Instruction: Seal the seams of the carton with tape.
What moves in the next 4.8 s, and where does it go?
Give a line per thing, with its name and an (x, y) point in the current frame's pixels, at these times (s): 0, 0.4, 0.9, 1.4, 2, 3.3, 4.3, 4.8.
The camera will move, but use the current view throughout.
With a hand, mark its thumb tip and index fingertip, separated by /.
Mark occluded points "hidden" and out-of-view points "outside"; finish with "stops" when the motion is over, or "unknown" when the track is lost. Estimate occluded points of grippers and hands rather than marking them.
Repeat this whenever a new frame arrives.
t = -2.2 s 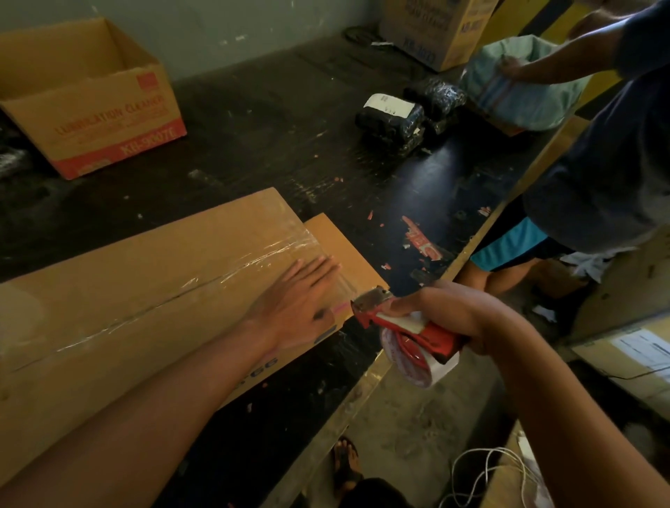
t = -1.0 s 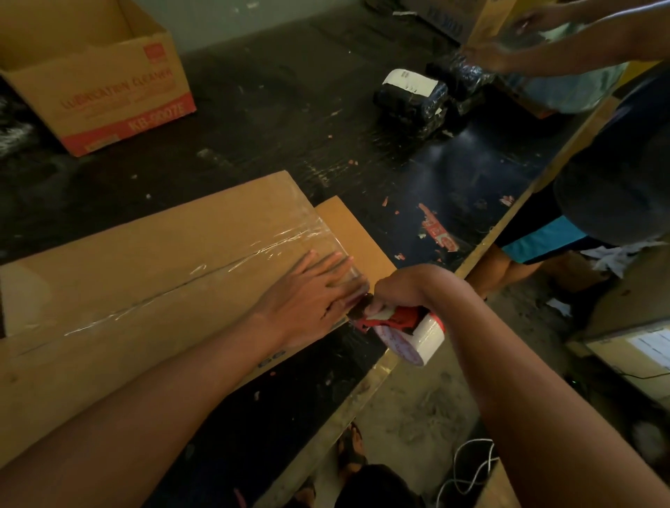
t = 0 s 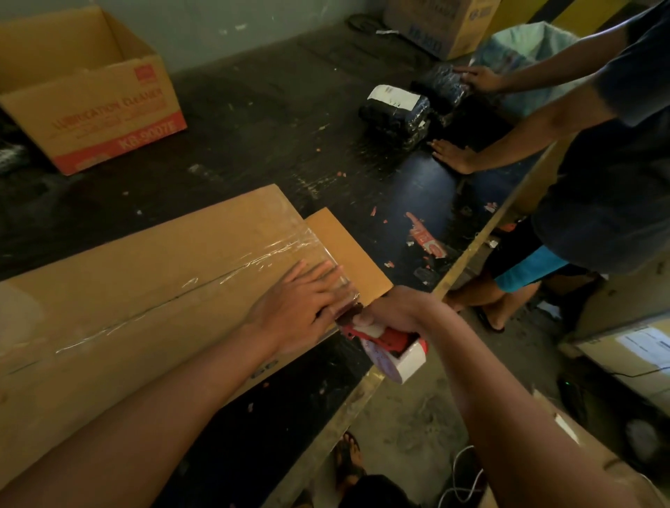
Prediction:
red tape dispenser: (389, 344) (395, 353) (390, 344) (383, 343) (377, 338) (408, 318) (204, 315) (120, 348)
left hand: (336, 302)/(354, 278) (336, 308)/(353, 277) (332, 298)/(348, 267) (336, 294)/(348, 265) (332, 296)/(348, 267) (348, 289)/(340, 260) (90, 343)/(78, 317) (84, 370)/(45, 323)
right hand: (357, 322)/(371, 332) (368, 331)/(381, 339) (364, 317)/(378, 328) (354, 314)/(369, 325) (351, 303)/(365, 315) (386, 291)/(391, 289) (158, 305)/(167, 306) (69, 334)/(77, 329)

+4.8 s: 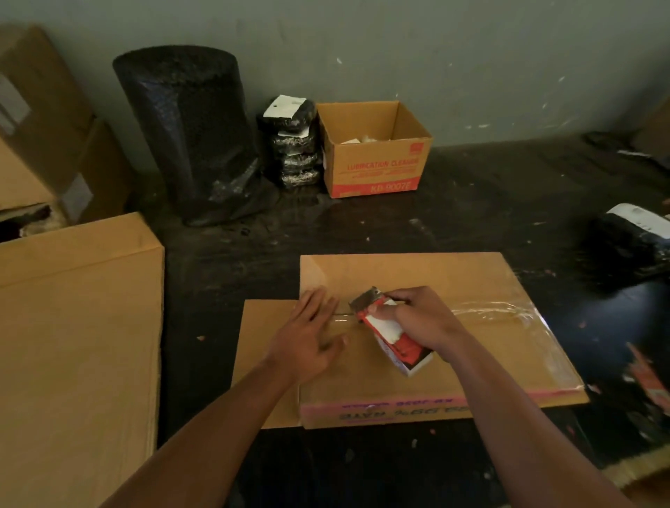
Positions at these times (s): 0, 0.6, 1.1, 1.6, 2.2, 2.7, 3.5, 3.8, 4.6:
red tape dispenser: (393, 333) (375, 317) (354, 282) (341, 286) (340, 289) (326, 293) (321, 298) (320, 302) (322, 308)
left hand: (347, 334)/(334, 291) (315, 312)/(327, 296) (320, 248)/(328, 260) (314, 257)/(324, 263) (318, 263)/(323, 261) (308, 254)/(311, 253) (306, 251)/(308, 248) (308, 264)/(311, 261) (312, 271)/(315, 271)
right hand: (371, 307)/(371, 306) (351, 293)/(351, 297) (334, 262)/(331, 259) (324, 267)/(320, 258) (325, 269)/(322, 264) (315, 269)/(311, 267) (308, 270)/(305, 274) (306, 276)/(304, 282) (306, 281)/(306, 289)

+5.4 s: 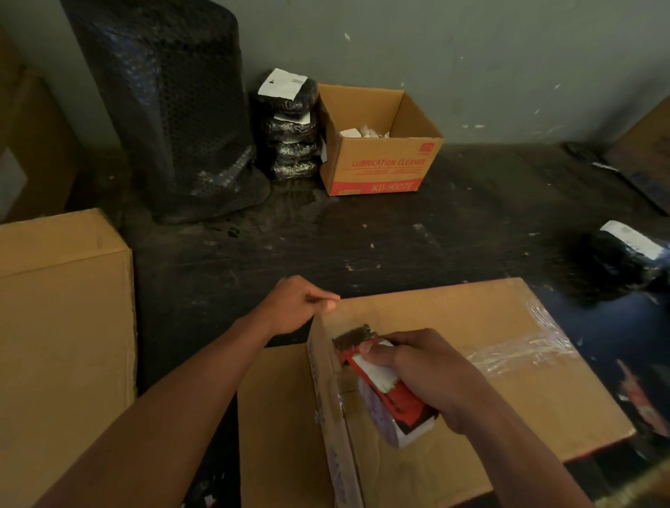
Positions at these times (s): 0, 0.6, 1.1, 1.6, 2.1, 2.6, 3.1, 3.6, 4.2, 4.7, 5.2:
red tape dispenser: (387, 390) (391, 428) (426, 497) outside outside outside outside outside outside outside outside
brown carton with pink stripe: (461, 388) (469, 400) (467, 401) (486, 409) (475, 414) (481, 424) (475, 418) (482, 434) stops
left hand: (333, 302)/(340, 297) (350, 329)/(341, 295) (350, 327)/(340, 296) (361, 369)/(356, 339) (362, 372)/(354, 335) (381, 405)/(369, 363) (378, 396)/(367, 351) (399, 449)/(379, 384) stops
right hand: (361, 344)/(360, 356) (372, 377)/(368, 396) (398, 426)/(395, 444) (401, 444)/(395, 465) (423, 497)/outside outside outside outside outside outside outside

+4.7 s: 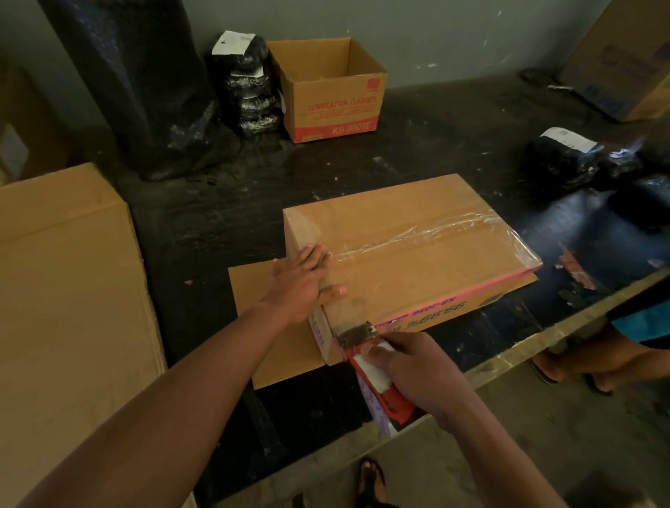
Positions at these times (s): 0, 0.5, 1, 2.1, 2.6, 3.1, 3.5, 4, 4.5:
red tape dispenser: (383, 382) (389, 393) (383, 396) (391, 400) (392, 379) (406, 403) (435, 354) (462, 298) (578, 264)
left hand: (344, 285)/(329, 250) (344, 285)/(329, 250) (345, 284)/(330, 250) (359, 312)/(340, 270) (358, 315)/(339, 271) (359, 312)/(340, 266) (358, 313)/(339, 264) (384, 264)/(375, 245) (505, 237)/(491, 216)
right hand: (367, 340)/(361, 345) (372, 350)/(367, 358) (368, 353)/(365, 369) (372, 356)/(370, 363) (364, 340)/(377, 352) (384, 366)/(387, 377) (407, 315)/(415, 334) (438, 259)/(444, 272) (561, 231)/(567, 242)

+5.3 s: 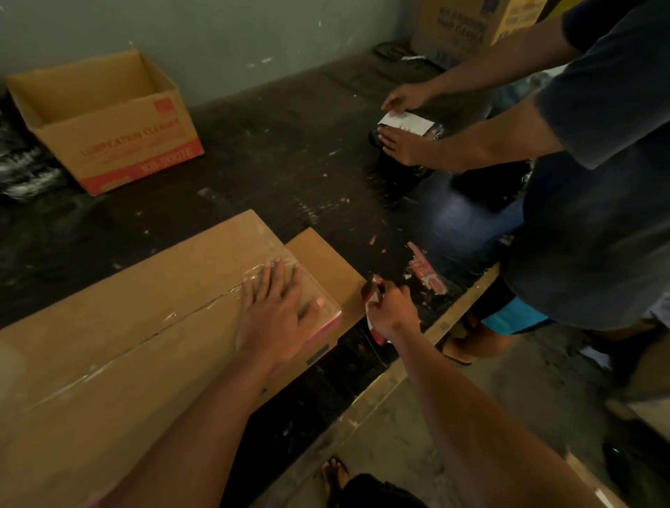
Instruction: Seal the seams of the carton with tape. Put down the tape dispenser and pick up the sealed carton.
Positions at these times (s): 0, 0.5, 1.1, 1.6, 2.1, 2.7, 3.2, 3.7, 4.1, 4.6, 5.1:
red tape dispenser: (379, 312) (381, 296) (391, 292) (386, 297) (389, 304) hidden hidden hidden hidden hidden hidden
brown carton with pink stripe: (162, 351) (162, 351) (162, 351) (162, 351) (162, 351) (154, 359) (173, 351) (155, 333) (100, 286) (62, 273) (53, 243)
left hand: (317, 296)/(297, 259) (317, 295)/(297, 259) (299, 301)/(280, 264) (298, 301)/(279, 264) (300, 300)/(275, 262) (187, 305)/(167, 289) (39, 386)/outside (5, 370)/outside outside outside outside
right hand: (370, 300)/(379, 285) (379, 296)/(380, 272) (388, 307)/(390, 272) (382, 306)/(385, 277) (382, 288)/(384, 272) (266, 271)/(275, 257) (225, 285)/(252, 246) (218, 253)/(249, 221) (190, 212)/(224, 163) (164, 121)/(206, 138) (199, 175)/(204, 135)

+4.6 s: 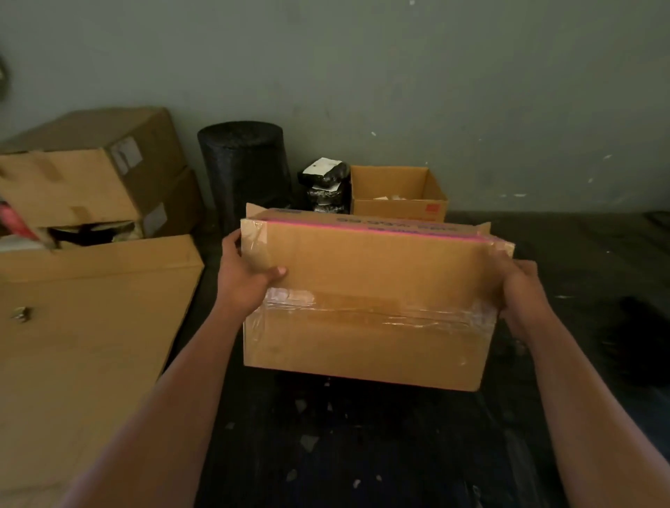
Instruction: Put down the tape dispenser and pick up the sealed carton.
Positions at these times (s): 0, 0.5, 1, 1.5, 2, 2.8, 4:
brown carton with pink stripe: (368, 296) (370, 276) (367, 300) (364, 319) (364, 320) (365, 323) (360, 324)
left hand: (286, 269)/(243, 231) (274, 267)/(253, 249) (277, 331)/(241, 262) (284, 305)/(250, 273) (282, 333)/(250, 276) (289, 358)/(240, 318) (286, 364)/(270, 340)
right hand: (495, 241)/(498, 255) (487, 279)/(497, 252) (455, 296)/(486, 270) (462, 327)/(501, 265) (459, 331)/(494, 282) (450, 357)/(483, 317) (453, 361)/(461, 340)

